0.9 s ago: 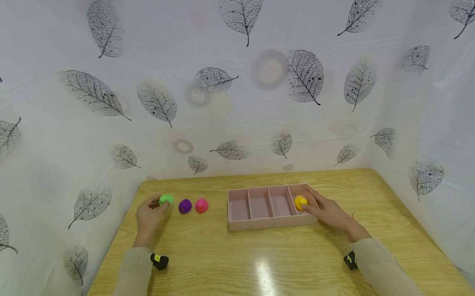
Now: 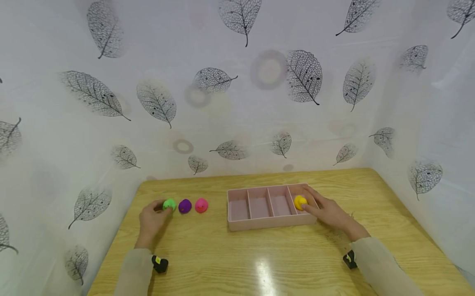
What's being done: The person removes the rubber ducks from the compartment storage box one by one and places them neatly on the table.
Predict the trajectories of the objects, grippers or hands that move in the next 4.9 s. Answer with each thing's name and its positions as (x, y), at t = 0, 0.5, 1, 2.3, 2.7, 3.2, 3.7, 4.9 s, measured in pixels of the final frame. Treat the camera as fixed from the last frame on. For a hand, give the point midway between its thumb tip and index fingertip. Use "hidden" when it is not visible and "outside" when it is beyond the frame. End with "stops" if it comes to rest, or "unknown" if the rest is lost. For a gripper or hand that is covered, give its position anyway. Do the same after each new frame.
left hand: (168, 205) (169, 207) (168, 205) (215, 183) (241, 182) (261, 187) (277, 190) (300, 197)

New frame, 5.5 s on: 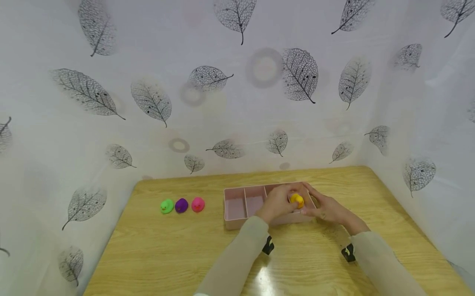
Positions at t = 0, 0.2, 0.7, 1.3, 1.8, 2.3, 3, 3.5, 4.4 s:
yellow rubber duck: (297, 201) (297, 200) (297, 199) (299, 200) (299, 199) (300, 197) (291, 185) (283, 183) (265, 179)
left hand: (301, 197) (302, 200) (301, 199) (300, 203) (300, 202) (302, 199) (294, 188) (289, 184) (269, 179)

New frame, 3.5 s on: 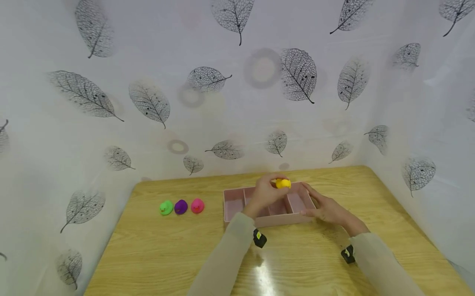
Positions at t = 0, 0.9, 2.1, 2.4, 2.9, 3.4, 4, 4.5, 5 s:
yellow rubber duck: (283, 183) (265, 180) (211, 180) (196, 183) (177, 187) (163, 191) (147, 201) (147, 205) (150, 208)
left hand: (289, 185) (268, 180) (211, 180) (196, 182) (177, 186) (162, 190) (146, 199) (146, 205) (148, 209)

